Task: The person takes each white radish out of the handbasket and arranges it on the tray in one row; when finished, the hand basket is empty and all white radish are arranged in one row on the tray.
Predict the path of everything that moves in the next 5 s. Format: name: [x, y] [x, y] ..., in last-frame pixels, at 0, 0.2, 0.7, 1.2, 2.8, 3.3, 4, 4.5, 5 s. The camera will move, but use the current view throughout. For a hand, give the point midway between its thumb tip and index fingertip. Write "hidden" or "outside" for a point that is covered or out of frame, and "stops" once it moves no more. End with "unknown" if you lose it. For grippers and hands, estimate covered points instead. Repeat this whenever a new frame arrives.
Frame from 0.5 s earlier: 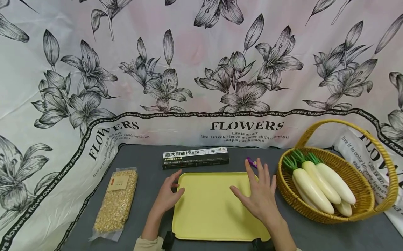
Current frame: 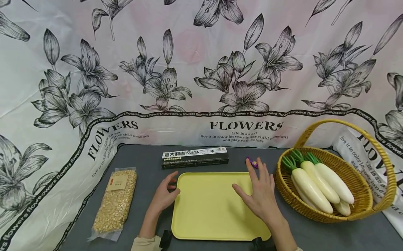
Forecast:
white radish: [334, 182] [334, 182] [334, 182] [334, 182] hidden hidden [315, 171] [298, 176] [284, 179]
right hand: [242, 172] [243, 172] [253, 170] [283, 161] unknown

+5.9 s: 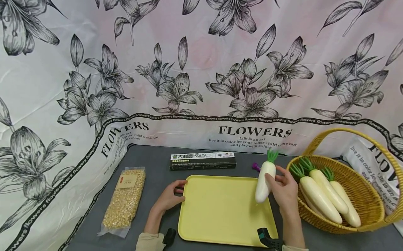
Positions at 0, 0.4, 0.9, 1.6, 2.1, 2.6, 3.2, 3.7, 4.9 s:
white radish: [265, 181] [254, 181] [238, 184] [213, 195] [202, 201] [201, 200] stops
right hand: [273, 169] [262, 168] [244, 171] [219, 181] [208, 186] [206, 185] [205, 187] [208, 185] [237, 175]

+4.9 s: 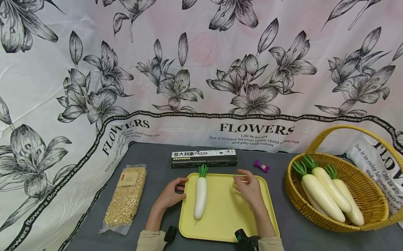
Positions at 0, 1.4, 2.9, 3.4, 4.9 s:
right hand: [238, 173] [262, 169] [271, 168] [274, 168] [295, 161]

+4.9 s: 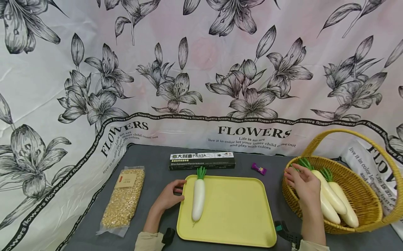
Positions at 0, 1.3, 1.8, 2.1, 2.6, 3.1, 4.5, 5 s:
cream-white radish: [329, 192] hidden hidden hidden [317, 181] [307, 185] [300, 183] [300, 182]

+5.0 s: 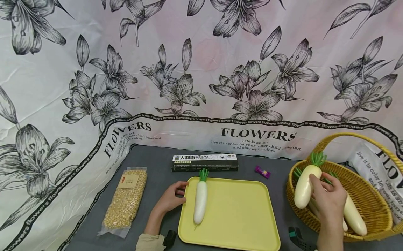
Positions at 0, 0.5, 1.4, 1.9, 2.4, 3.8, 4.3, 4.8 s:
cream-white radish: [305, 186] [304, 185] [289, 182] [282, 181] [278, 181] [276, 181] stops
right hand: [318, 172] [317, 171] [301, 167] [292, 166] [288, 166] [286, 166] stops

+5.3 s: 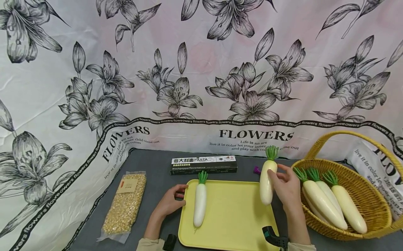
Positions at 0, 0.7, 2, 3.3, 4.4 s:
cream-white radish: [267, 182] [259, 183] [233, 191] [215, 203] [213, 203]
right hand: [275, 166] [265, 167] [237, 175] [218, 186] [220, 187]

